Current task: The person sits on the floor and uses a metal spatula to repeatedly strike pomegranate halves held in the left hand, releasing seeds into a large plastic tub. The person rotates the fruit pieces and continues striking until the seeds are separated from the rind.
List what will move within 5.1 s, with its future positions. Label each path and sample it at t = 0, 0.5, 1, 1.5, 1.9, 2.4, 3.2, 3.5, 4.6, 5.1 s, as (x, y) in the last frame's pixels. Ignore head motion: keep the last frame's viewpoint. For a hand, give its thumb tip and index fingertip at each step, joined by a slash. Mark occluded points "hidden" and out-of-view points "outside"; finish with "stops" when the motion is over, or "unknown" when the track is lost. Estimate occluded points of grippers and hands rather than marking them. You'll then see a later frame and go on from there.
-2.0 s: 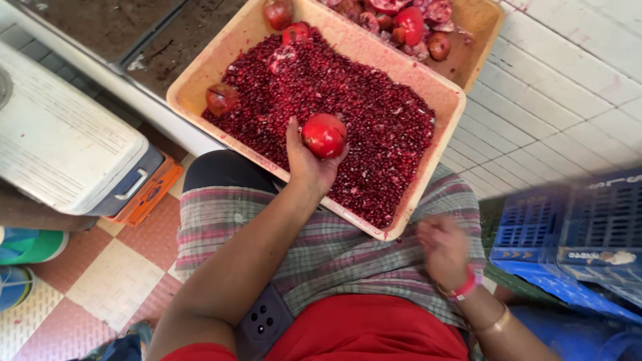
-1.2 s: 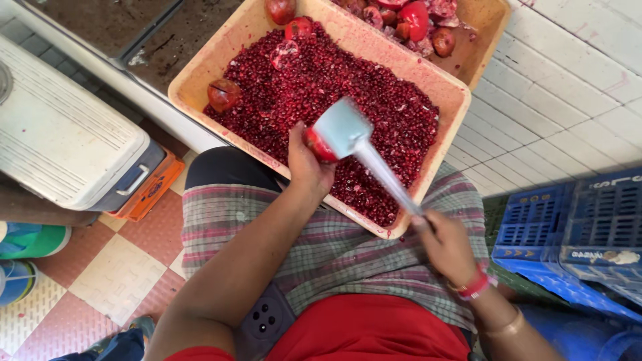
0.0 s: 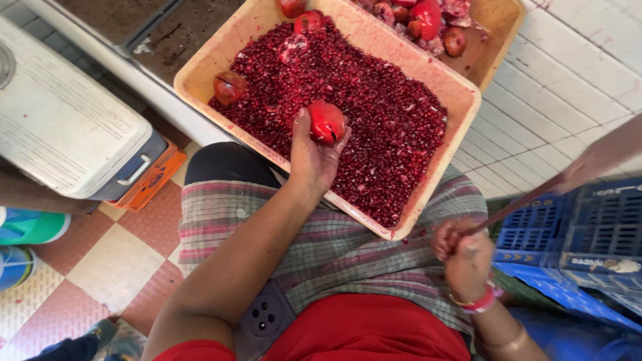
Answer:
metal spatula: (562, 183) (378, 158) (477, 249) (503, 160) (508, 158) (507, 160) (486, 165) (483, 161) (495, 157) (488, 156)
red pomegranate half: (326, 121) (327, 134) (361, 144) (379, 174) (385, 182) (435, 33) hidden hidden hidden hidden
red pomegranate half: (307, 23) (307, 23) (307, 23) (307, 23) (307, 23) (312, 27) (319, 33) (347, 57) (381, 151) (366, 131)
red pomegranate half with crown: (313, 19) (313, 19) (313, 19) (313, 19) (313, 19) (315, 26) (319, 35) (351, 61) (387, 153) (382, 136)
left hand: (299, 114)/(319, 110) (308, 114)/(333, 110) (335, 123)/(334, 125) (376, 185)/(387, 152) (369, 194)/(399, 177) (413, 45)/(404, 27) (327, 51)/(304, 6) (339, 71)/(324, 40) (382, 137)/(385, 136) (360, 114)/(365, 109)
right hand: (473, 231)/(455, 234) (425, 233)/(430, 236) (466, 229)/(457, 240) (473, 237)/(464, 254) (478, 235)/(469, 251) (473, 235)/(465, 248) (459, 233)/(451, 242) (464, 233)/(453, 244) (468, 234)/(460, 247) (466, 234)/(460, 246)

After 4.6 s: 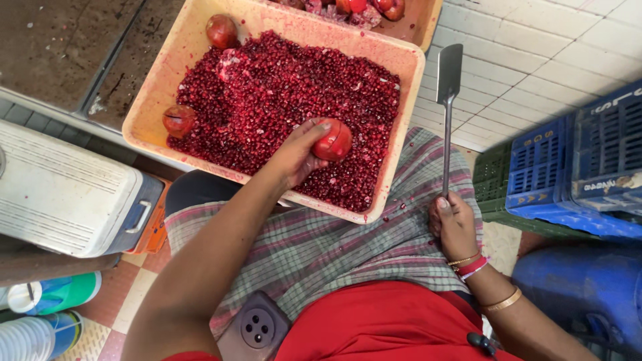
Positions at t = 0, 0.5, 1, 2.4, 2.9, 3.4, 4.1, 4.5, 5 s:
metal spatula: (447, 112) (441, 113) (420, 115) (338, 85) (337, 82) (385, 33) (548, 215) (542, 195) (329, 148)
red pomegranate half: (325, 140) (301, 126) (286, 109) (350, 163) (349, 162) (351, 142) (295, 131) (294, 130) (277, 126)
red pomegranate half with crown: (339, 138) (327, 124) (319, 121) stops
left hand: (324, 125)/(333, 122) (292, 111)/(301, 103) (273, 105)/(274, 85) (361, 177)/(354, 145) (359, 170)/(364, 140) (363, 143)/(344, 107) (269, 114)/(305, 103) (267, 115)/(290, 107) (258, 123)/(290, 106)
right hand: (440, 199)/(437, 213) (438, 199)/(437, 213) (438, 202)/(428, 199) (366, 177)/(363, 159) (365, 174)/(363, 149) (373, 148)/(385, 128) (463, 209)/(441, 211) (439, 208)/(427, 212) (406, 201)/(413, 205)

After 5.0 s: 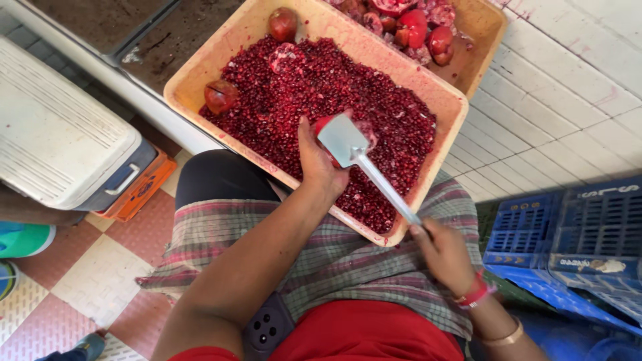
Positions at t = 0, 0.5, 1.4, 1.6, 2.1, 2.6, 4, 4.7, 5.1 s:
metal spatula: (364, 163) (475, 254) (378, 166) (567, 217) (380, 166) (493, 269) (551, 163) (412, 114) (352, 113)
red pomegranate half: (325, 130) (343, 143) (330, 139) (348, 138) (323, 135) (344, 133) hidden hidden hidden
red pomegranate half with crown: (366, 134) (366, 134) (366, 134) (366, 134) (366, 134) (366, 134) (355, 136) (383, 174) (386, 184)
left hand: (304, 121)/(338, 115) (301, 120)/(336, 123) (313, 122)/(331, 123) (319, 123)/(330, 123) (316, 123)/(330, 120) (327, 126)/(336, 122) (353, 135)/(356, 129) (360, 150)/(383, 171) (381, 207)/(389, 167)
right hand: (429, 232)/(430, 236) (448, 233)/(439, 238) (430, 241)/(432, 246) (469, 238)/(452, 242) (428, 238)/(432, 243) (485, 251)/(469, 250) (501, 246)/(493, 242) (402, 215)/(418, 182) (392, 206)/(400, 169)

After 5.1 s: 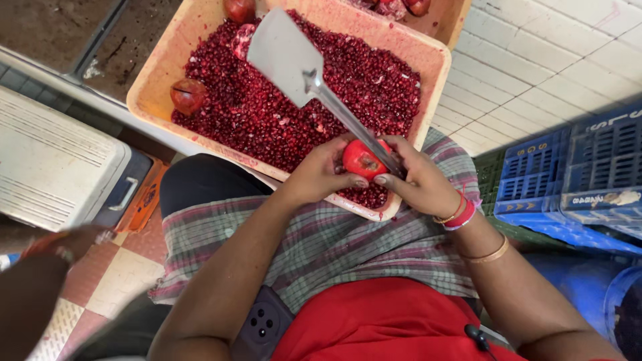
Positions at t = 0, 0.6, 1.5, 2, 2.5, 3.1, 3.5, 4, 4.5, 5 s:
metal spatula: (317, 88) (346, 55) (305, 101) (323, 79) (382, 44) (390, 55) (537, 83) (529, 76) (529, 99) (530, 138)
red pomegranate half with crown: (366, 158) (360, 145) (365, 155) (366, 149) (374, 144) (376, 142) (369, 156) (375, 151) hidden hidden
orange-brown pomegranate half: (238, 10) (238, 10) (238, 10) (238, 10) (238, 10) (238, 10) (238, 10) (238, 10) (238, 10) (254, 13)
brownish pomegranate half with crown: (242, 5) (242, 5) (242, 5) (242, 5) (242, 5) (242, 5) (242, 5) (242, 5) (242, 5) (280, 31)
left hand: (364, 184)/(367, 139) (364, 168)/(350, 132) (365, 184)/(371, 139) (370, 173)/(356, 134) (370, 159)/(354, 130) (368, 159)/(347, 137) (357, 180)/(358, 169) (358, 161)/(369, 131) (265, 11)/outside (253, 20)/outside
right hand: (377, 180)/(379, 139) (371, 164)/(382, 127) (377, 178)/(381, 132) (375, 173)/(386, 134) (377, 165)/(392, 133) (375, 148)/(410, 121) (417, 168)/(413, 131) (415, 153)/(409, 151) (412, 164)/(411, 163) (402, 176)/(400, 173)

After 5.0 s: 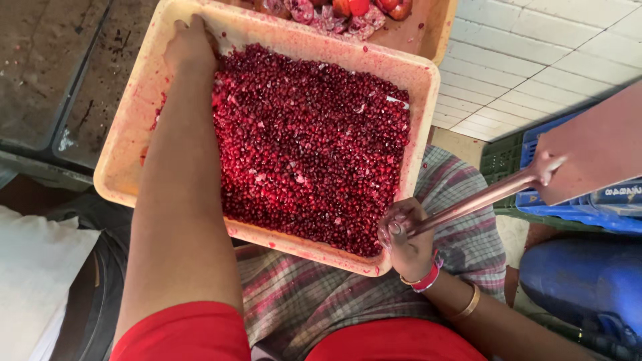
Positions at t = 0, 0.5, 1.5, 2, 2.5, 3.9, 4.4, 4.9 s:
metal spatula: (540, 172) (487, 141) (435, 102) (637, 315) (422, 134) (340, 127) (383, 110) (393, 106)
orange-brown pomegranate half: (210, 42) (239, 104) (294, 182) (271, 172) (317, 203) (351, 230) (342, 219) (337, 212)
brownish pomegranate half with crown: (230, 67) (285, 107) (381, 195) (354, 206) stops
left hand: (212, 47)/(196, 20) (245, 116)/(236, 69) (255, 171)/(289, 151) (258, 169)/(255, 160) (291, 186)/(330, 185) (371, 246)/(349, 211) (358, 221)/(325, 199) (352, 217)/(320, 202)
right hand: (392, 224)/(391, 216) (372, 216)/(374, 200) (385, 200)/(388, 161) (528, 293)/(496, 291) (393, 251)/(401, 214) (373, 238)/(374, 190) (363, 232)/(373, 195) (362, 222)/(383, 187)

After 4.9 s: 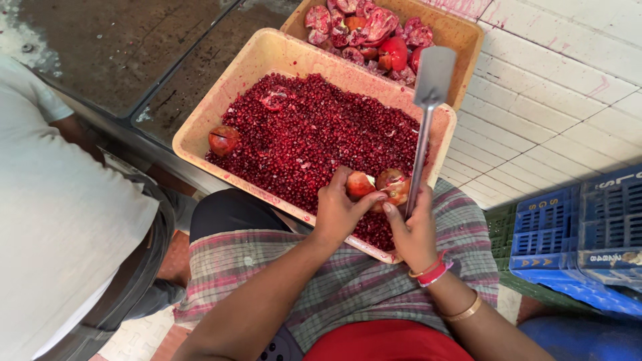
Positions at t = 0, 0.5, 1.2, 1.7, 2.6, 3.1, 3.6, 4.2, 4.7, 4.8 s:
metal spatula: (426, 117) (448, 99) (356, 187) (493, 271) (376, 170) (560, 247) (357, 181) (411, 172) (426, 162) (556, 240)
orange-brown pomegranate half: (373, 188) (328, 174) (312, 157) (333, 159) (315, 170) (324, 156) (311, 161) (326, 157) (318, 158) (320, 153)
left hand: (384, 195)/(360, 181) (303, 152)/(323, 145) (303, 152)/(324, 145) (304, 145)/(327, 139) (278, 154)/(318, 145) (285, 151)/(325, 141) (291, 151)/(311, 146) (298, 145)/(320, 139) (299, 148)/(314, 140) (297, 149)/(308, 143)
right hand: (389, 203)/(409, 178) (452, 218)/(437, 223) (421, 255)/(419, 258) (478, 257)/(461, 257) (423, 243)/(421, 246) (463, 247)/(452, 241) (419, 248)/(416, 244) (432, 255)/(433, 256) (441, 247)/(437, 251) (462, 253)/(451, 255)

